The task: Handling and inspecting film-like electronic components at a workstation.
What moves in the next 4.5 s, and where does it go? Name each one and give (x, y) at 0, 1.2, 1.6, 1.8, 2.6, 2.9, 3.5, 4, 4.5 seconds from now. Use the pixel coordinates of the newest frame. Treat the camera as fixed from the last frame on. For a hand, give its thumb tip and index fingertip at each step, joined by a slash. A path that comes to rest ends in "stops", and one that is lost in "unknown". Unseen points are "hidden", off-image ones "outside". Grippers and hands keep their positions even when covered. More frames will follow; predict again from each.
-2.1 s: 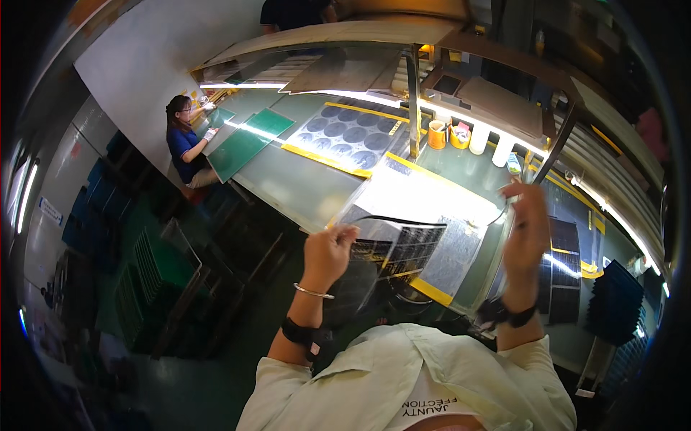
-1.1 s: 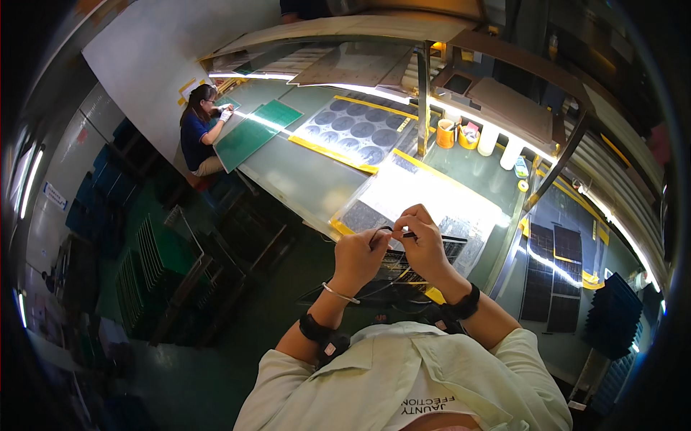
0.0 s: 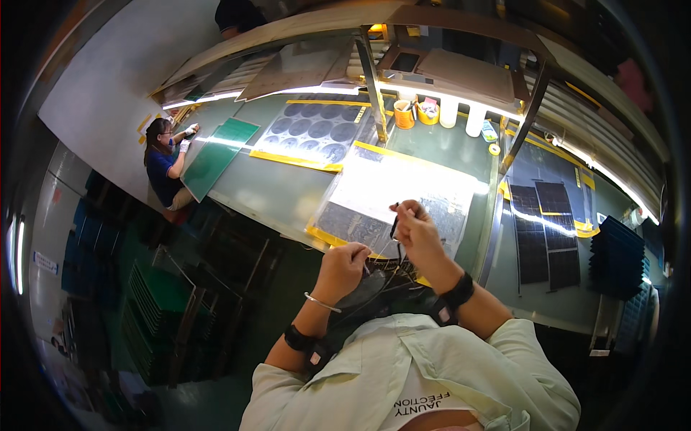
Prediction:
black grid-patterned film sheet: (378, 280) (397, 170) (407, 118) (382, 148) (470, 71) (512, 132) (530, 251) (530, 247) (530, 242)
small black tape strip: (394, 224) (502, 388) (525, 349) hidden hidden hidden hidden hidden hidden
left hand: (366, 251)/(363, 252) (295, 119)/(300, 128) (265, 92)/(275, 82) (247, 80)/(262, 72) outside (411, 23)/(425, 28) (493, 197)/(484, 199) unknown
right hand: (400, 209)/(399, 214) (541, 389)/(534, 379) (536, 364)/(538, 359) (518, 339)/(516, 337) (536, 298)/(525, 292) (513, 269)/(496, 253) (536, 294)/(531, 295) (542, 295)/(543, 302) (563, 280)/(565, 283)

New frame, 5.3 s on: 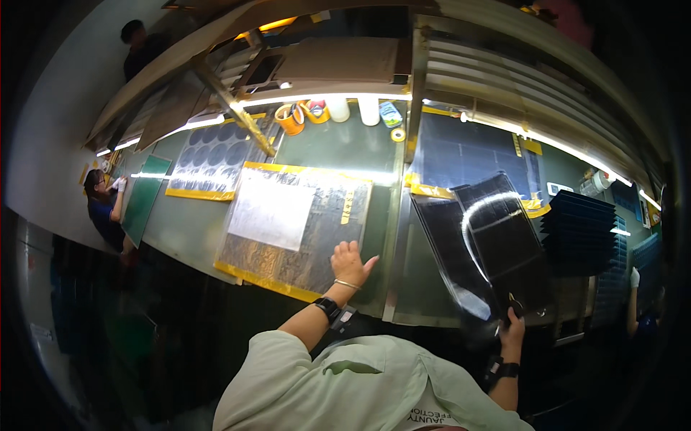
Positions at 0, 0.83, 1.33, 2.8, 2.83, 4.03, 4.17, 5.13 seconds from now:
black grid-patterned film sheet: (484, 253) (500, 294) (498, 323) (455, 313) (449, 318) (312, 244) (314, 244) (507, 215)
dark panelled film sheet: (484, 248) (500, 290) (503, 318) (452, 316) (447, 321) hidden hidden hidden
yellow-edged clear plastic sleeve: (473, 159) (473, 159) (480, 167) (322, 234) (324, 233) (305, 248) (308, 251) (501, 214)
left hand: (377, 256)/(361, 246) (399, 198)/(397, 197) (425, 190)/(421, 198) (357, 277)/(354, 280) (352, 273)/(349, 278) (341, 304)/(337, 302) (340, 305)/(334, 304) (320, 271)/(319, 273)
right hand: (510, 307)/(511, 302) (511, 370)/(508, 369) (502, 403)/(503, 396) (512, 354)/(514, 342) (510, 352)/(512, 340) (381, 276)/(386, 294) (379, 285)/(370, 298) (523, 282)/(526, 276)

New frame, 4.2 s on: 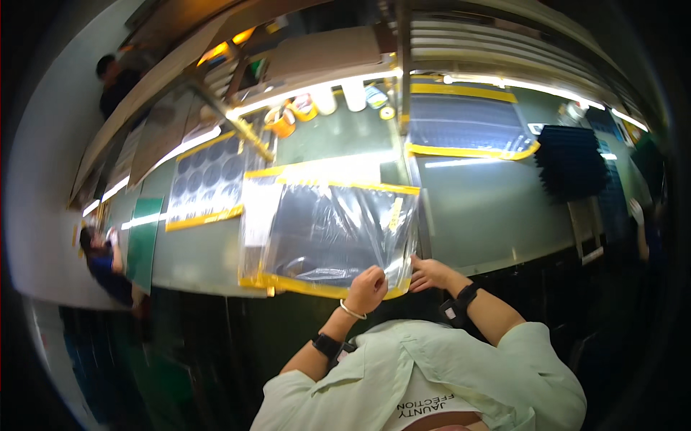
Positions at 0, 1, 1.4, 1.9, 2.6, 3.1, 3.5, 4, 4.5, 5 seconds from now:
black grid-patterned film sheet: (337, 235) (507, 158) (460, 133) (461, 139) hidden hidden hidden hidden hidden hidden
yellow-edged clear plastic sleeve: (339, 237) (503, 157) (464, 130) stops
left hand: (386, 281)/(380, 281) (354, 255)/(353, 258) (357, 261)/(355, 264) (360, 266)/(358, 268) (563, 208)/(593, 156) (516, 272)/(514, 210) (258, 430)/outside outside outside outside
right hand: (411, 254)/(405, 272) (539, 214)/(539, 210) (511, 141)/(514, 138) (501, 170)/(500, 172) (500, 171)/(498, 167) (438, 200)/(431, 198) (390, 287)/(384, 286) (406, 321)/(404, 319) (407, 326)/(404, 324) (389, 283)/(389, 282)

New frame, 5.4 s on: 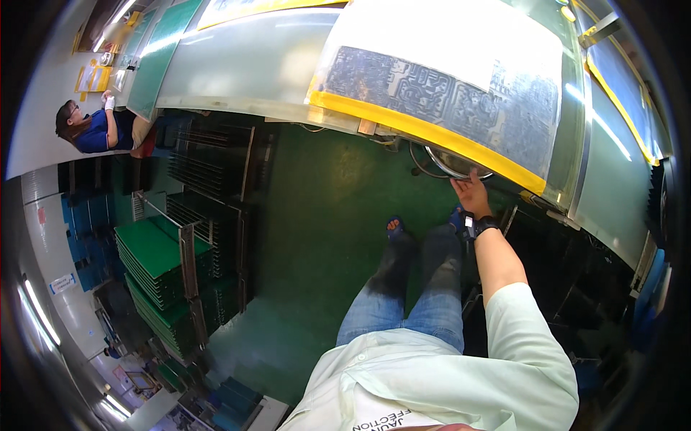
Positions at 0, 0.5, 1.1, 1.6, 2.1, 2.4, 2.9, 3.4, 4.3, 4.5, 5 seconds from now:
round metal stool: (458, 162) (445, 204) (429, 226) (409, 234) (403, 222) hidden hidden hidden hidden hidden hidden
yellow-edged plastic sleeve with circuit imprint: (437, 78) (437, 78) (437, 78) (437, 78) (437, 78) (437, 78) (437, 78) (437, 78) (454, 66) (455, 69) (447, 68)
six-panel circuit pattern film: (435, 88) (435, 88) (435, 88) (435, 88) (435, 88) (435, 88) (435, 88) (435, 88) (450, 72) (450, 75) (442, 71)
left hand: (273, 407)/(272, 401) (334, 305)/(332, 299) (400, 245)/(406, 259) (378, 250)/(385, 260) (354, 186)/(360, 197) (323, 99)/(297, 134) (333, 106)/(298, 143) (329, 109)/(291, 132) (393, 141)/(392, 116) (388, 122)/(387, 108) (552, 125)/(529, 117)
right hand: (475, 168)/(466, 171) (440, 234)/(427, 234) (457, 271)/(450, 272) (564, 278)/(561, 274) (586, 245)/(596, 243) (561, 108)/(581, 99) (519, 63)/(531, 58) (594, 234)/(596, 240) (555, 169)/(551, 165) (555, 147)/(547, 146) (537, 129)/(540, 135)

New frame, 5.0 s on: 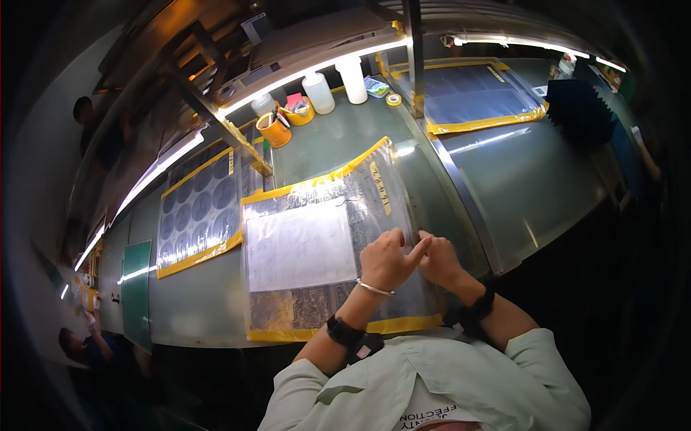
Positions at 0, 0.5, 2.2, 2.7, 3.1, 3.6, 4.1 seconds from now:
six-panel circuit pattern film: (333, 253) (340, 256) (339, 259) (342, 258) (344, 258) (341, 259) (353, 257)
left hand: (416, 239)/(399, 248) (405, 242)/(396, 254) (407, 251)/(400, 255) (398, 252)/(393, 255) (411, 248)/(403, 260) (405, 247)/(396, 258) (419, 234)/(409, 244)
right hand: (415, 245)/(423, 245) (427, 254)/(434, 261) (426, 256)/(423, 240) (423, 258)/(424, 251) (424, 275)/(418, 245) (421, 256)/(434, 259) (436, 259)/(435, 257)

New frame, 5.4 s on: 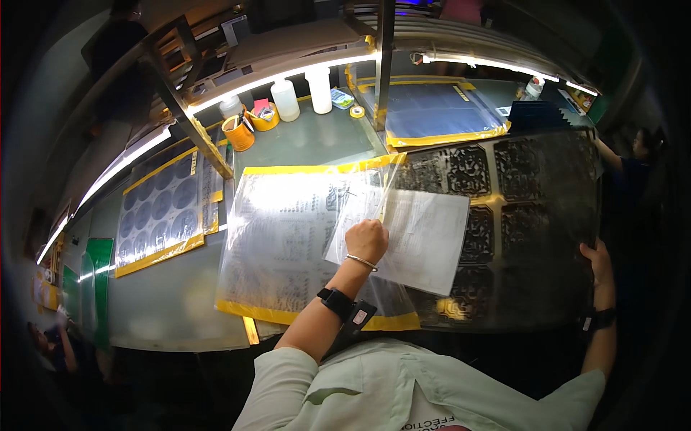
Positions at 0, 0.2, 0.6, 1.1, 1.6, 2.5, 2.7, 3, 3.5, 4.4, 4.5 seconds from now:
yellow-edged plastic sleeve with circuit imprint: (313, 239) (318, 237) (271, 243) (271, 243) (271, 243) (271, 243) (271, 243) (271, 243) (293, 247) (442, 228) (452, 231)
six-panel circuit pattern film: (491, 232) (517, 237) (528, 205) (298, 226) (256, 277) (227, 284) (209, 293) (219, 275) (217, 276) (228, 267) (235, 263)
white printed paper form: (402, 237) (399, 239) (376, 228) (376, 228) (376, 228) (338, 246) (266, 283) (251, 319) (255, 317) (248, 319) (249, 316)
left hand: (381, 226)/(374, 235) (378, 228)/(371, 231) (388, 199)/(406, 205) (173, 331)/(198, 289) (232, 333)/(232, 327) (213, 332)/(217, 330) (211, 333)/(222, 329) (228, 328)/(229, 325) (229, 328)/(229, 323) (222, 331)/(224, 328) (221, 330)/(223, 328)
right hand: (584, 242)/(581, 234) (602, 252)/(601, 246) (608, 278)/(609, 267) (385, 247)/(383, 242) (422, 218)/(433, 198) (398, 256)/(393, 246) (313, 282)/(307, 273) (303, 310)/(303, 297) (425, 306)/(415, 304) (533, 247)/(530, 242) (521, 254)/(516, 251)

